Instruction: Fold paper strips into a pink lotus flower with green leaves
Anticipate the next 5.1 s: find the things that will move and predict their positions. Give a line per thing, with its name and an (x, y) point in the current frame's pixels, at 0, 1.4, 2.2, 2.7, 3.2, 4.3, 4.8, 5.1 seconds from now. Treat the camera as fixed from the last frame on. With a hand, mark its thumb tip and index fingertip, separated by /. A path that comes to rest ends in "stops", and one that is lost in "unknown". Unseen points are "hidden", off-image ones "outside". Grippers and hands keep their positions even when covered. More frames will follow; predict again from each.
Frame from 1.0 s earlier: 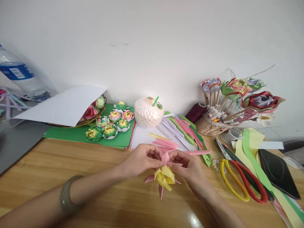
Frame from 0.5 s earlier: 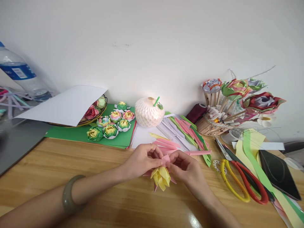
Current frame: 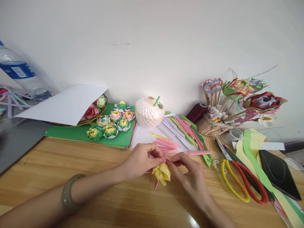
pink and yellow paper lotus: (161, 169) (164, 155) (163, 154) (163, 154) (163, 154) (166, 170) (164, 168) (163, 169)
left hand: (166, 160)/(162, 161) (159, 151)/(160, 155) (158, 147)/(159, 151) (158, 146)/(158, 150) (158, 146)/(158, 149) (166, 157)/(162, 156) (168, 164)/(165, 157) (168, 164)/(165, 158)
right hand: (169, 161)/(168, 166) (168, 156)/(170, 168) (169, 157)/(172, 170) (170, 157)/(173, 170) (171, 158)/(173, 171) (174, 156)/(169, 152) (171, 160)/(168, 155) (171, 160)/(168, 156)

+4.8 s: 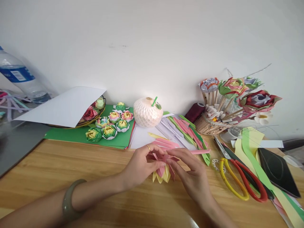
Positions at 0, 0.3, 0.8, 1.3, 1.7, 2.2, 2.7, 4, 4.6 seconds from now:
pink and yellow paper lotus: (162, 168) (161, 168) (160, 169) (162, 169) (163, 168) (163, 168) (162, 168) (165, 175) (164, 176)
left hand: (166, 163)/(163, 157) (166, 163)/(163, 157) (164, 159)/(162, 158) (164, 161)/(160, 165) (162, 162)/(163, 168) (160, 162)/(162, 168) (159, 164)/(161, 169) (168, 163)/(161, 161) (167, 164)/(162, 162)
right hand: (169, 159)/(166, 154) (169, 159)/(166, 156) (168, 158)/(166, 154) (169, 164)/(169, 164) (171, 165)/(169, 164) (171, 164)/(170, 162) (170, 164)/(168, 164) (166, 163)/(168, 166) (166, 161)/(169, 164)

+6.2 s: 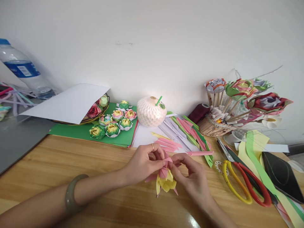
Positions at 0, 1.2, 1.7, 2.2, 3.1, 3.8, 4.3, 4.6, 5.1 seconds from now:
pink and yellow paper lotus: (165, 175) (166, 166) (169, 156) (167, 155) (166, 153) (168, 155) (167, 167) stops
left hand: (169, 162)/(163, 162) (166, 154)/(165, 155) (162, 159)/(170, 160) (160, 153)/(160, 154) (159, 147)/(156, 149) (161, 144)/(155, 147) (169, 157)/(165, 155) (170, 159)/(167, 157) (168, 162)/(164, 164)
right hand: (169, 162)/(169, 165) (179, 160)/(176, 159) (171, 159)/(171, 172) (170, 159)/(172, 171) (171, 159)/(175, 174) (191, 155)/(188, 159) (172, 158)/(166, 156) (173, 161)/(168, 154) (173, 163)/(170, 160)

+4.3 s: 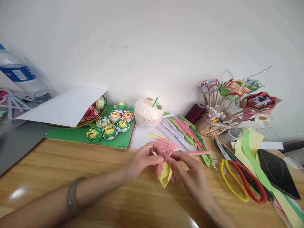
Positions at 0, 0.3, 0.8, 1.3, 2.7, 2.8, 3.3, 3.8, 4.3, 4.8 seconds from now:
pink and yellow paper lotus: (164, 168) (163, 166) (163, 166) (163, 166) (161, 176) (161, 178) (160, 179) (161, 180) (159, 178) (161, 174)
left hand: (165, 157)/(162, 155) (166, 159)/(164, 158) (165, 162)/(160, 164) (163, 162)/(165, 162) (161, 164)/(163, 163) (162, 165)/(162, 165) (166, 163)/(160, 164) (166, 163)/(161, 164) (163, 162)/(160, 165) (164, 159)/(158, 163)
right hand: (168, 159)/(163, 157) (170, 161)/(164, 154) (170, 163)/(167, 160) (171, 164)/(165, 161) (165, 163)/(167, 166) (165, 163)/(166, 167) (163, 165)/(167, 169) (163, 163)/(166, 169) (164, 162)/(164, 166) (163, 160)/(164, 164)

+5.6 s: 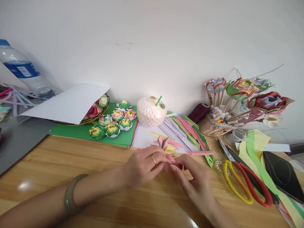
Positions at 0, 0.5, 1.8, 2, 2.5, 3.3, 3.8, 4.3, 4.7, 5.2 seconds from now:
pink and yellow paper lotus: (168, 155) (168, 159) (168, 158) (168, 156) (170, 160) (167, 165) stops
left hand: (164, 161)/(173, 163) (163, 157)/(169, 161) (160, 149)/(160, 151) (159, 143)/(156, 145) (164, 150)/(159, 149) (168, 160)/(168, 157) (168, 162)/(167, 160) stops
right hand: (172, 166)/(174, 173) (174, 160)/(175, 172) (177, 158)/(183, 172) (189, 149)/(191, 161) (176, 153)/(171, 152) (173, 163)/(169, 158) (172, 164)/(170, 162) stops

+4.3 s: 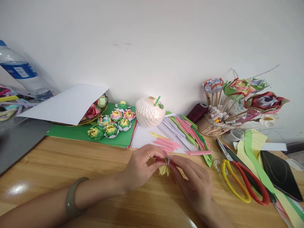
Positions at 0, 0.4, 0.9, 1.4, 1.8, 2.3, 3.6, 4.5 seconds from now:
pink and yellow paper lotus: (165, 166) (164, 166) (165, 166) (164, 166) (165, 167) (167, 173) (165, 170) (167, 156)
left hand: (166, 162)/(167, 161) (165, 163)/(166, 162) (165, 162)/(165, 161) (165, 162)/(165, 161) (167, 164)/(162, 163) (169, 164)/(166, 165) (164, 158)/(165, 161) (162, 156)/(164, 160)
right hand: (172, 164)/(168, 161) (172, 164)/(168, 161) (171, 163)/(169, 161) (172, 163)/(170, 161) (171, 164)/(170, 166) (167, 164)/(170, 164) (171, 163)/(169, 165) (171, 156)/(171, 166)

